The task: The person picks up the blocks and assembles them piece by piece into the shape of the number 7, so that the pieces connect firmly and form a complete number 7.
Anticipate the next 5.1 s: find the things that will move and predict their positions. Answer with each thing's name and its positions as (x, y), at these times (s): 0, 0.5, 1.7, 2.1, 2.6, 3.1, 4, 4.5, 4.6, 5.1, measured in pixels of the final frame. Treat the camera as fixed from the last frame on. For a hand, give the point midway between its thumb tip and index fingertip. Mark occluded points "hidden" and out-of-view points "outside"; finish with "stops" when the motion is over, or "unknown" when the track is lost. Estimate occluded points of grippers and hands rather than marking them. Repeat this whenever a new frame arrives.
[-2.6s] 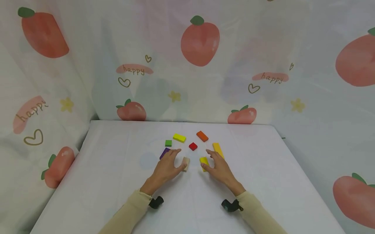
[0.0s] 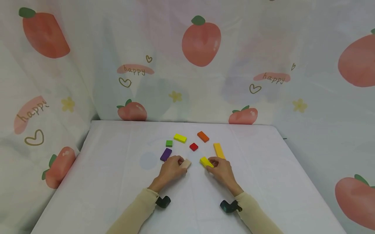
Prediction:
short yellow block: (207, 164) (209, 160) (200, 162) (198, 163) (197, 166) stops
left hand: (192, 165) (192, 165) (189, 171) (189, 171) (189, 172) (190, 172) (190, 170) (189, 173) stops
right hand: (214, 163) (216, 161) (207, 161) (205, 163) (204, 165) (203, 166) (203, 163) stops

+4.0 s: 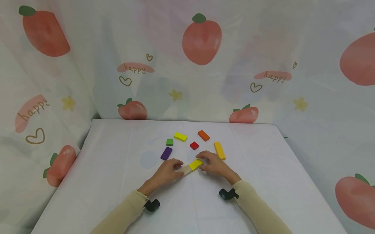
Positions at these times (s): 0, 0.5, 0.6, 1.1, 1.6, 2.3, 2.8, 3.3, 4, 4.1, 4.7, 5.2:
left hand: (190, 169) (189, 172) (189, 172) (191, 172) (194, 173) (196, 173) (196, 173) (197, 173) (197, 168) stops

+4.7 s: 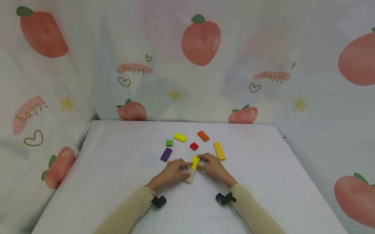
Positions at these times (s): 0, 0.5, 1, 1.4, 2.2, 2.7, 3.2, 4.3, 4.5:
right hand: (203, 161) (206, 161) (215, 151) (218, 142) (216, 136) stops

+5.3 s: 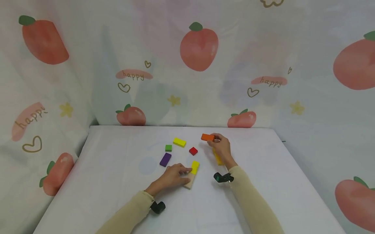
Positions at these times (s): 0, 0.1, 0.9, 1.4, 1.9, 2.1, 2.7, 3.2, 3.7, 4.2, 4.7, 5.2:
orange block: (207, 137) (207, 138) (206, 145) (203, 149) (201, 152) (201, 151) (201, 152) (200, 154) (199, 156) stops
right hand: (216, 137) (216, 138) (216, 141) (213, 146) (212, 148) (211, 148) (210, 149) (209, 150) (208, 152) (208, 152) stops

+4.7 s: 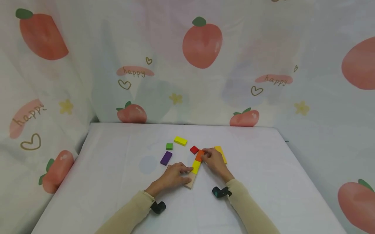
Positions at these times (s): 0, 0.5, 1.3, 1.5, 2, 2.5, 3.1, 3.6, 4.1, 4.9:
natural wood block: (191, 181) (192, 183) (193, 186) stops
left hand: (199, 174) (200, 176) (201, 179) (202, 180) (202, 179) (202, 169) (205, 168) stops
right hand: (208, 153) (209, 154) (210, 157) (210, 158) (210, 159) (210, 157) (211, 159) (212, 157) (217, 147) (228, 146)

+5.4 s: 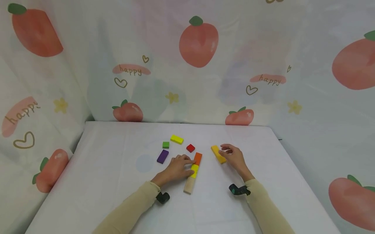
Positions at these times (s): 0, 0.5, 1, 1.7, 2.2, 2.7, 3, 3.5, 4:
long golden-yellow block: (219, 154) (219, 154) (219, 155) (218, 154) (219, 154) (219, 153) (219, 153) (216, 150) (214, 146)
right hand: (226, 148) (227, 151) (226, 153) (226, 154) (226, 153) (227, 151) (227, 148) (224, 145) (222, 142)

